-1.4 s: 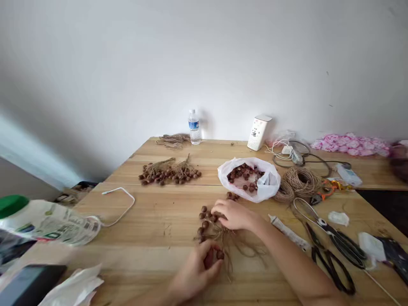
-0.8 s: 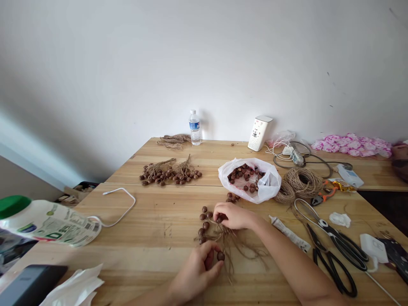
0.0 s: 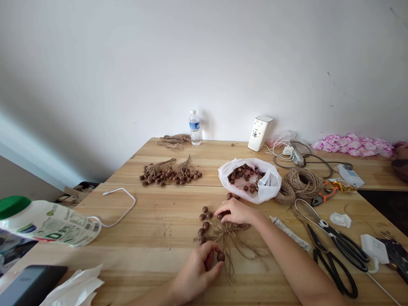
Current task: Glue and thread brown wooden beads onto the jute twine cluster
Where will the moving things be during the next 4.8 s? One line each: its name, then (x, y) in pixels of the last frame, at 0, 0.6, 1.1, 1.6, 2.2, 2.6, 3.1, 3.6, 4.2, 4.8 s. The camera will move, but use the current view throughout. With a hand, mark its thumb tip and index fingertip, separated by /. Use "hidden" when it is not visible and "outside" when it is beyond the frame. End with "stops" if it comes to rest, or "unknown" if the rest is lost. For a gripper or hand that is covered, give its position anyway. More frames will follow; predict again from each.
right hand: (221, 222)/(213, 217) (221, 222)/(214, 217) (224, 212)/(216, 215) (212, 218)/(207, 218) (215, 222)/(208, 219) (216, 220)/(209, 217) (222, 217)/(215, 217) (225, 212)/(225, 219) (228, 207)/(224, 212) (216, 212)/(209, 209)

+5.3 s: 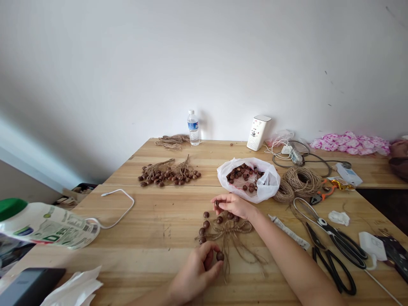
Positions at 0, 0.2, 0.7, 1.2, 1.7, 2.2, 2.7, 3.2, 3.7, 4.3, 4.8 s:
jute twine cluster with brown wooden beads: (222, 229) (222, 230) (221, 237) (221, 235) (221, 233) (222, 234) (222, 237) (222, 236) (222, 234) (223, 242) (223, 243)
right hand: (218, 205)/(211, 204) (219, 204)/(212, 203) (212, 217)/(199, 216) (211, 218)/(204, 216) (211, 216)/(206, 215) (221, 212)/(211, 216) (218, 222)/(207, 220) (216, 223)/(207, 222) (215, 228)/(210, 218) (207, 227)/(199, 226) (206, 232)/(202, 234)

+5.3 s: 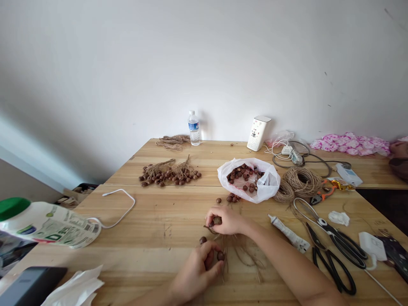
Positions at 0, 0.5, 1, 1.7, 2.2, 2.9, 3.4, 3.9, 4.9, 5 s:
left hand: (220, 263)/(221, 257) (219, 263)/(221, 257) (219, 262)/(221, 257) (220, 269)/(224, 262) (219, 269)/(224, 262) (219, 269)/(223, 261) (219, 255)/(220, 252) (207, 226)/(205, 235) (207, 227)/(202, 238) (207, 227)/(201, 239)
right hand: (214, 226)/(209, 226) (217, 225)/(213, 223) (208, 221)/(206, 225) (204, 244)/(200, 237) (213, 232)/(212, 222) (214, 233)/(214, 223) (208, 219)/(204, 211) (209, 218)/(208, 219) (208, 230)/(207, 232) (208, 231)/(207, 232)

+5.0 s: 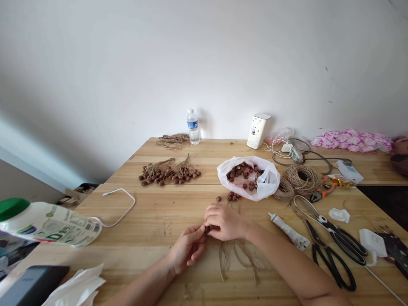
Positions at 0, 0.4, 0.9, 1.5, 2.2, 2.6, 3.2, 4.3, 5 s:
jute twine cluster with brown wooden beads: (223, 239) (222, 238) (215, 233) (215, 232) (217, 229) (219, 218) stops
left hand: (207, 226)/(201, 237) (206, 223)/(208, 228) (198, 221)/(200, 221) (195, 222)/(195, 215) (193, 215)/(191, 218) (208, 229)/(221, 233) (214, 254)/(227, 231) (216, 252)/(228, 231) (213, 246)/(226, 234)
right hand: (208, 229)/(207, 231) (208, 225)/(205, 225) (214, 228)/(209, 220) (214, 227)/(208, 220) (210, 214)/(213, 218) (229, 230)/(219, 231) (234, 232)/(234, 241) (231, 231)/(232, 239) (237, 231)/(235, 241)

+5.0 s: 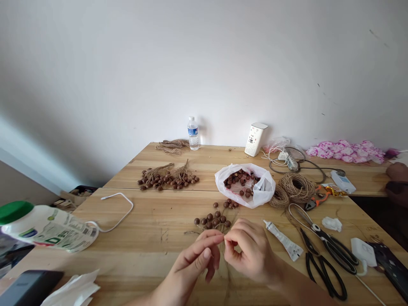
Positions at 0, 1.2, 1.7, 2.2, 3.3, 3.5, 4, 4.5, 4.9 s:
left hand: (208, 252)/(221, 240) (208, 241)/(220, 234) (209, 242)/(221, 233) (206, 233)/(218, 242) (213, 241)/(213, 263) (214, 242)/(213, 264) (209, 233)/(216, 240) (211, 240)/(214, 243) (211, 247)/(218, 253)
right hand: (231, 238)/(228, 248) (228, 236)/(223, 242) (226, 234)/(225, 243) (230, 238)/(229, 245) (219, 248)/(218, 256) (220, 249)/(222, 256) (221, 229)/(215, 240) (220, 235)/(214, 243) (222, 242)/(216, 253)

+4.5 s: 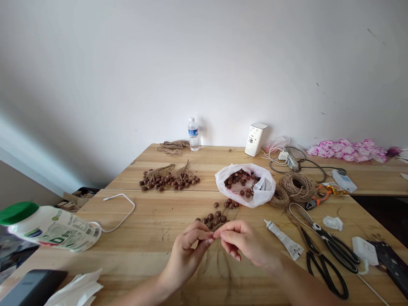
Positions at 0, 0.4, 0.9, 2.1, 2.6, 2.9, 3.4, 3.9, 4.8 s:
left hand: (211, 239)/(215, 242) (211, 246)/(218, 252) (202, 229)/(199, 242) (207, 238)/(212, 236) (204, 235)/(208, 240) (204, 237)/(206, 242) (209, 235)/(211, 244) (213, 240)/(209, 238) (206, 230)/(205, 239)
right hand: (220, 234)/(214, 242) (222, 241)/(217, 252) (221, 226)/(214, 234) (221, 225)/(212, 236) (216, 235)/(207, 239) (217, 233)/(208, 240) (220, 227)/(214, 234) stops

